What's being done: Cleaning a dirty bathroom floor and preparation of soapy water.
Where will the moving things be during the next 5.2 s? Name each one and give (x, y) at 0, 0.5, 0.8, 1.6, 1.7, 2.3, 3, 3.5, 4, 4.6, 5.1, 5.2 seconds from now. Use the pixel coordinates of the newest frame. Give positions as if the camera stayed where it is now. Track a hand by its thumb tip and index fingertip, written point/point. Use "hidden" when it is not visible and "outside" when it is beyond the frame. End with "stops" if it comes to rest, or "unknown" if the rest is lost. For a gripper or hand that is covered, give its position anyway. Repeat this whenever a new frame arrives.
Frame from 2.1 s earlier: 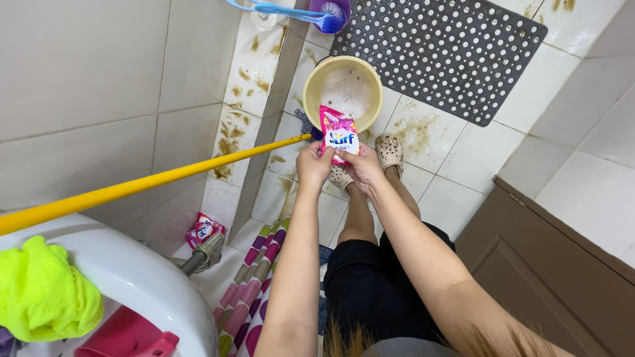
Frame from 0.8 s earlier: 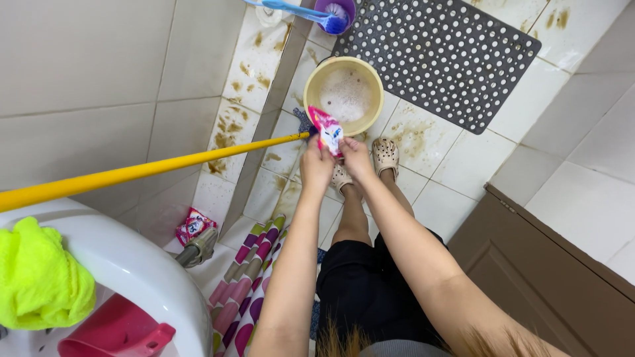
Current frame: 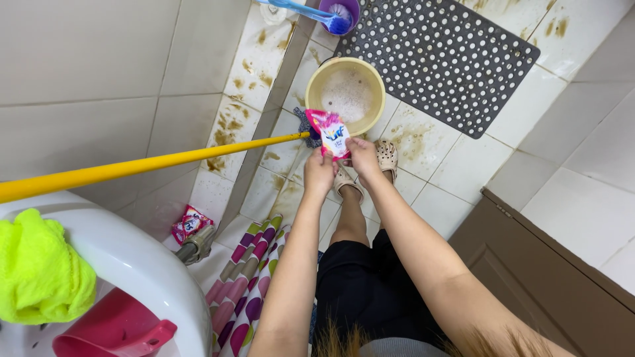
pink Surf detergent sachet: (329, 134) (324, 146) (309, 133) (304, 170) (300, 160) (310, 171) (300, 164) (284, 126) (304, 118) (296, 119) (270, 190) (259, 213)
pair of blue toilet brushes: (306, 10) (306, 10) (306, 10) (277, 16) (275, 20) (279, 37) (288, 21) outside outside outside stops
left hand: (330, 151)/(334, 152) (328, 152)/(327, 147) (311, 141)/(309, 134) (306, 171)/(306, 167) (302, 164)/(305, 160) (313, 172)/(314, 169) (301, 166)/(304, 162) (284, 132)/(288, 124) (305, 125)/(306, 118) (295, 120)/(298, 114) (274, 197)/(279, 186) (263, 221)/(263, 209)
right hand: (350, 137)/(342, 140) (345, 154)/(341, 151) (349, 113)/(350, 101) (275, 33)/(272, 15) (277, 24)/(275, 15) (272, 46)/(267, 34) (282, 27)/(270, 14) outside outside outside (394, 60)/(396, 16) (397, 64)/(396, 22)

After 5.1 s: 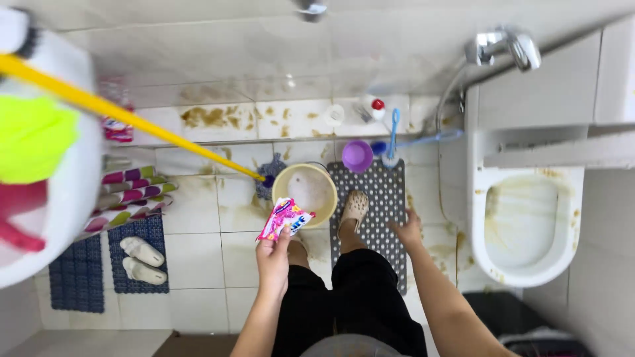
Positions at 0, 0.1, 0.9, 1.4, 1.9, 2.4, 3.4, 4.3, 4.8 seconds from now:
pink Surf detergent sachet: (285, 220) (272, 228) outside outside outside outside outside outside outside
left hand: (285, 228)/(290, 223) (272, 236)/(274, 227) outside outside outside outside outside outside outside
right hand: (388, 225)/(407, 209) (390, 230)/(407, 212) outside outside outside outside (2, 217)/outside (23, 139)/(22, 132) (12, 136)/(13, 139)

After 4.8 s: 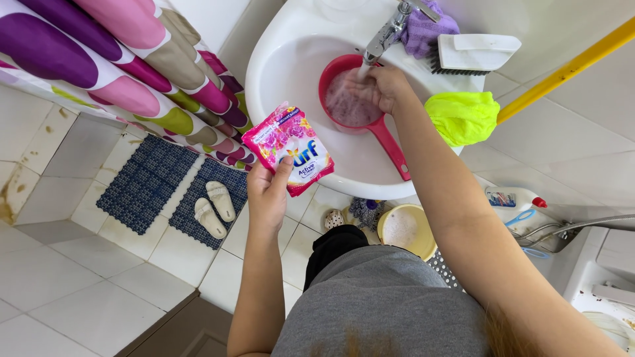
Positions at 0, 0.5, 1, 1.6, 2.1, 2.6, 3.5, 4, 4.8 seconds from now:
pink Surf detergent sachet: (288, 149) (294, 149) (294, 150) (288, 153) (293, 153) (293, 152) (549, 197) (499, 195) (501, 201)
red plastic water dipper: (353, 94) (353, 94) (353, 94) (353, 94) (356, 97) (350, 107) (603, 267) (543, 249) (545, 252)
left hand: (287, 158)/(289, 151) (292, 159)/(294, 151) (292, 161)/(293, 153) (286, 163)/(287, 153) (291, 163)/(291, 155) (290, 163)/(290, 152) (535, 214)/(539, 206) (495, 208)/(494, 203) (499, 210)/(498, 206)
right hand: (365, 70)/(357, 71) (400, 70)/(397, 57) (415, 47)/(440, 18) (389, 119)/(403, 101) (374, 135)/(381, 143) (377, 148)/(379, 157) (578, 313)/(580, 303) (527, 273)/(532, 272) (526, 268)/(531, 270)

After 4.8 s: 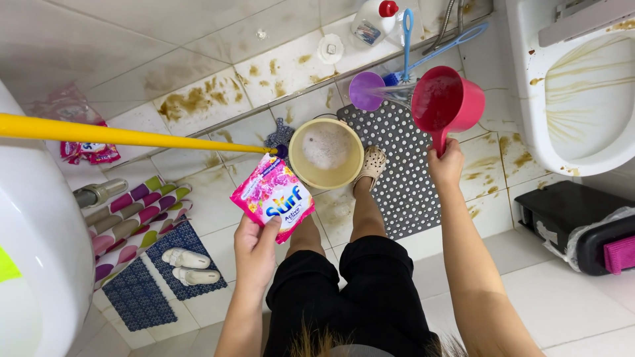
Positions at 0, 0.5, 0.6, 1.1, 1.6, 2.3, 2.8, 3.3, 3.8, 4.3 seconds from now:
pink Surf detergent sachet: (273, 197) (268, 207) (263, 214) outside outside (183, 280) (365, 132) (366, 106) (366, 106) (368, 112)
red plastic water dipper: (446, 102) (462, 102) (468, 103) (283, 176) outside outside stops
left hand: (275, 217)/(275, 205) (270, 229)/(271, 216) (266, 237)/(267, 224) outside outside (164, 341)/(155, 309) (356, 134)/(352, 129) (361, 112)/(355, 109) (367, 115)/(360, 103) (368, 123)/(361, 115)
right hand: (433, 147)/(442, 142) (446, 150)/(451, 145) (457, 149)/(457, 147) (376, 298)/(353, 266) outside (243, 298)/(237, 287) (382, 143)/(381, 146) (377, 121)/(375, 123) stops

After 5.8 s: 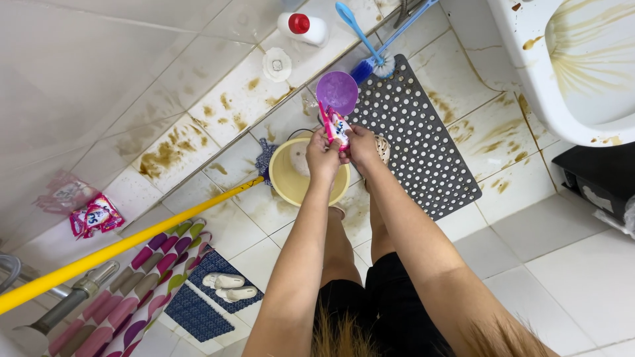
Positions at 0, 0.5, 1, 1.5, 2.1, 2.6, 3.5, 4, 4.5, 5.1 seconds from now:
pink Surf detergent sachet: (334, 127) (335, 127) (334, 129) (328, 134) outside outside outside outside outside outside
left hand: (338, 138)/(332, 128) (333, 139)/(327, 129) (337, 142)/(335, 143) (306, 141)/(304, 142) outside outside outside outside outside outside
right hand: (349, 131)/(343, 130) (351, 132)/(346, 130) (342, 140)/(346, 133) (339, 157)/(343, 148) outside/(177, 356) outside outside outside outside outside

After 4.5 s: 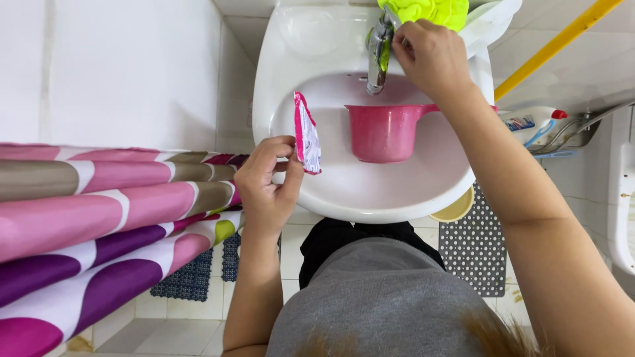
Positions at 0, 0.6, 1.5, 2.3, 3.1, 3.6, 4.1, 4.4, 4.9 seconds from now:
pink Surf detergent sachet: (307, 135) (307, 135) (320, 138) (325, 137) (366, 129) (363, 119) (360, 100) (369, 97) (374, 105)
red plastic water dipper: (383, 132) (379, 134) (360, 118) stops
chrome faucet lever: (390, 20) (387, 27) (387, 27) (387, 27) (387, 27) (387, 27) (387, 27) (391, 3) (387, 13)
left hand: (299, 151)/(294, 151) (304, 152)/(301, 152) (327, 168)/(322, 168) (319, 145)/(311, 147) (354, 125)/(360, 106) (357, 86)/(353, 98) (353, 85)/(350, 83) (360, 83)/(353, 89) (368, 88)/(363, 87)
right hand: (395, 46)/(402, 46) (420, 135)/(433, 116) (325, 163)/(333, 158) (343, 143)/(350, 150) (378, 122)/(386, 126) (369, 90)/(369, 98) (385, 69)/(389, 66) (398, 21)/(404, 19) (395, 97)/(375, 95)

